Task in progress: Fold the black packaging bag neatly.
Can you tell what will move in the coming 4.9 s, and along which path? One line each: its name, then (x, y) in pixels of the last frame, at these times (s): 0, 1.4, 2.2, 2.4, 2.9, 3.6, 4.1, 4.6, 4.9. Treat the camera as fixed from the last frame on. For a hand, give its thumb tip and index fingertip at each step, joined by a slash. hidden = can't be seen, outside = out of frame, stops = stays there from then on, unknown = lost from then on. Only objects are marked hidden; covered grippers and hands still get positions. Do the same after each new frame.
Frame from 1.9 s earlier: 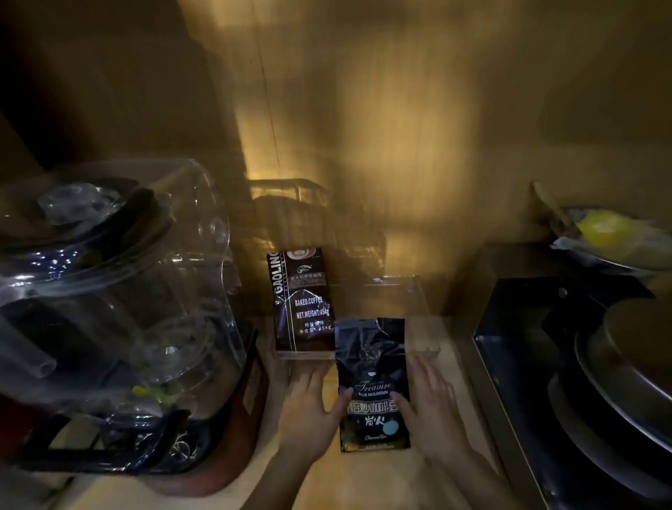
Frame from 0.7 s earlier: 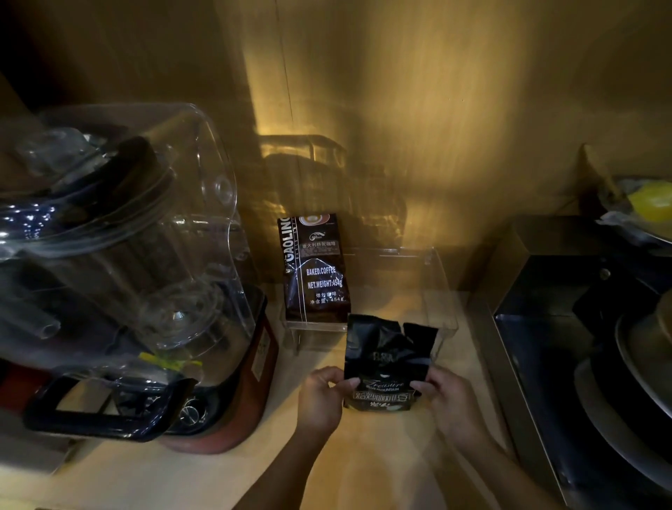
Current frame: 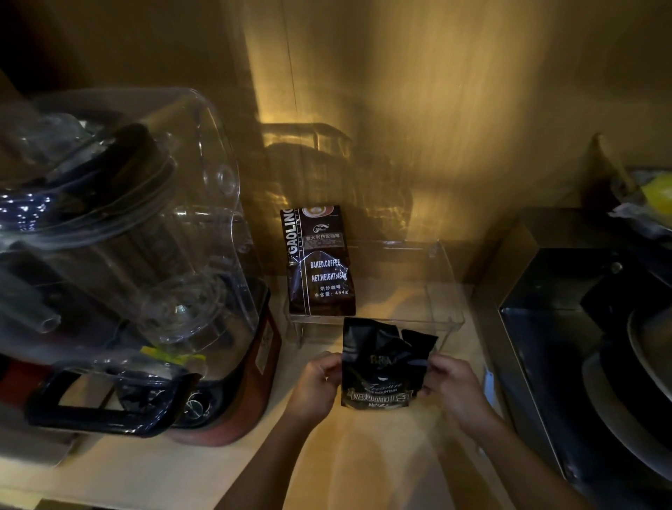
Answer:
black coffee bag: (384, 366) (385, 384) (390, 402) (392, 409) (393, 413) (400, 418) (405, 436) (399, 437) (398, 434)
left hand: (343, 371)/(365, 361) (386, 396)/(370, 371) (397, 417)/(386, 397) (391, 394)/(388, 396) (369, 390)/(369, 392) (379, 400)/(388, 382) (379, 395)/(382, 398) (377, 382)/(373, 392) (378, 383)/(372, 399)
right hand: (420, 378)/(406, 368) (393, 391)/(396, 374) (388, 407)/(390, 393) (400, 390)/(399, 389) (414, 384)/(404, 385) (428, 395)/(441, 365) (413, 400)/(410, 399) (404, 392)/(409, 402) (415, 388)/(434, 401)

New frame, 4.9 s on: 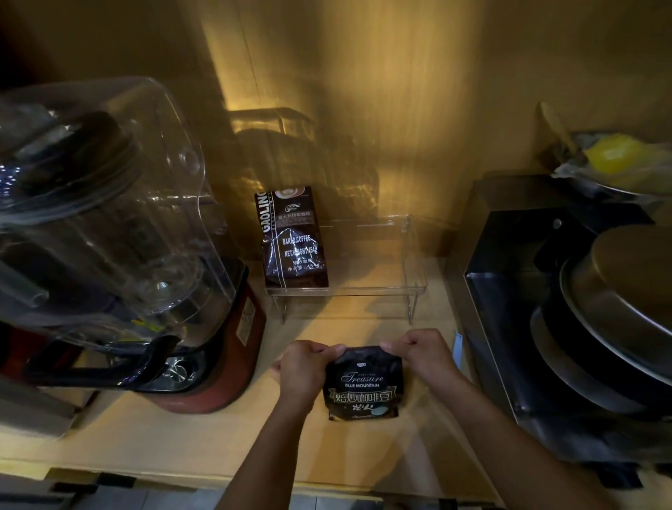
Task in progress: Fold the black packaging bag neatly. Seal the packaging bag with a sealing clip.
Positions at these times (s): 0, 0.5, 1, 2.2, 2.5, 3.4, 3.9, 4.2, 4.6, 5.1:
black coffee bag: (363, 384) (365, 385) (367, 376) (358, 374) (358, 374) (355, 377) (350, 371) (355, 374) (362, 376) (368, 380)
light blue sealing clip: (458, 353) (458, 353) (457, 342) (387, 338) (399, 344) (399, 333) (401, 318) (394, 333) (393, 337) (373, 341)
left hand: (345, 342)/(340, 356) (367, 341)/(369, 343) (367, 323)/(371, 329) (375, 326)/(371, 325) (375, 327)/(377, 331) (353, 311)/(359, 325) (357, 313)/(364, 317) (353, 325)/(368, 317) (358, 329)/(364, 331) (356, 342)/(366, 338)
right hand: (379, 344)/(395, 353) (378, 341)/(385, 348) (430, 355)/(439, 363) (401, 350)/(400, 353) (402, 361)/(400, 356) (410, 341)/(405, 339) (413, 336)/(410, 328) (409, 344)/(403, 339) (404, 338)/(398, 328) (369, 340)/(368, 336)

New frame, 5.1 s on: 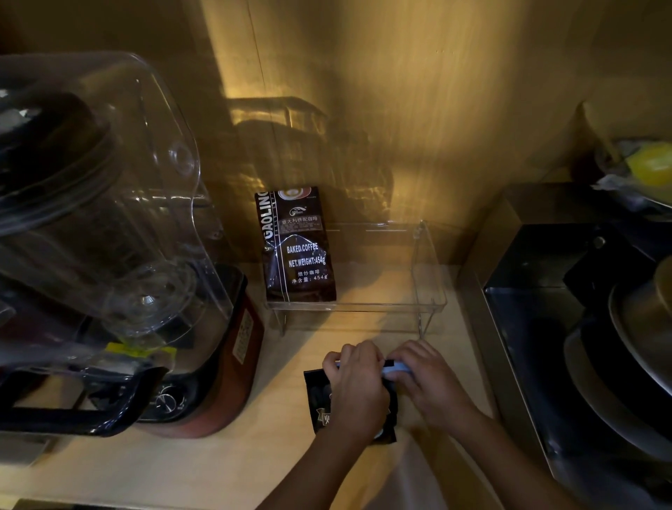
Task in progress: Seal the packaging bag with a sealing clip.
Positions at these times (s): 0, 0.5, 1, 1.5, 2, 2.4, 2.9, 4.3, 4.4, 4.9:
black coffee bag: (384, 414) (383, 410) (385, 407) (398, 400) (390, 395) (390, 395) (391, 398) (383, 401) stops
light blue sealing clip: (388, 368) (394, 367) (339, 370) (347, 365) (386, 364) (389, 363) (387, 364) (377, 374) stops
left hand: (369, 369)/(382, 365) (363, 361)/(378, 361) (374, 359)/(377, 362) (390, 352)/(394, 355) (386, 362)/(380, 348) (380, 360)/(373, 348) (378, 359)/(372, 352) (365, 373)/(364, 358) (372, 385)/(373, 363) (372, 374)/(371, 357)
right hand: (384, 366)/(382, 360) (409, 373)/(409, 364) (380, 372)/(378, 361) (382, 366)/(380, 358) (398, 372)/(399, 357) (397, 372)/(398, 358) (392, 367)/(391, 357) (388, 375)/(390, 367) (392, 393)/(393, 381) (384, 373)/(384, 360)

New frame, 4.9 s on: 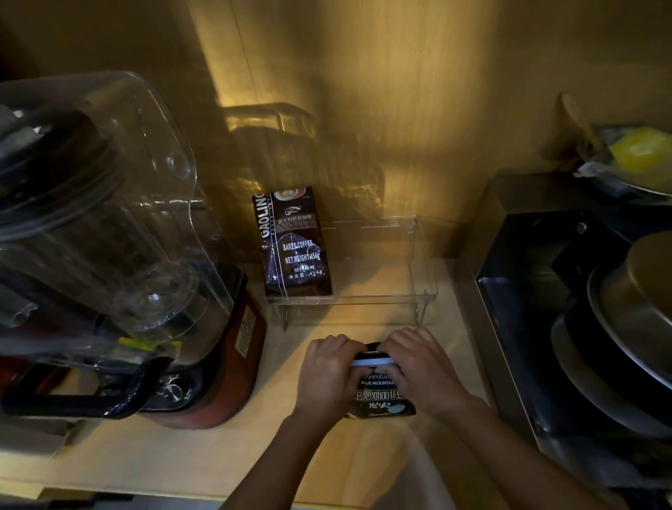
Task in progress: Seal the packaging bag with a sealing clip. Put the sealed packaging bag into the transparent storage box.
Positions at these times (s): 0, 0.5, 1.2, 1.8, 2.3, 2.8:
black coffee bag: (378, 387) (378, 376) (378, 356) (382, 231) (379, 247) (378, 212)
light blue sealing clip: (371, 362) (375, 346) (371, 317) (378, 189) (373, 210) (372, 181)
left hand: (365, 361)/(364, 346) (350, 378)/(347, 368) (339, 352)/(339, 361) (345, 224)/(341, 233) (356, 244)/(352, 242) (358, 208)/(351, 209)
right hand: (377, 360)/(377, 349) (409, 355)/(420, 324) (412, 349)/(419, 356) (417, 222)/(426, 227) (397, 282)/(407, 248) (397, 240)/(404, 212)

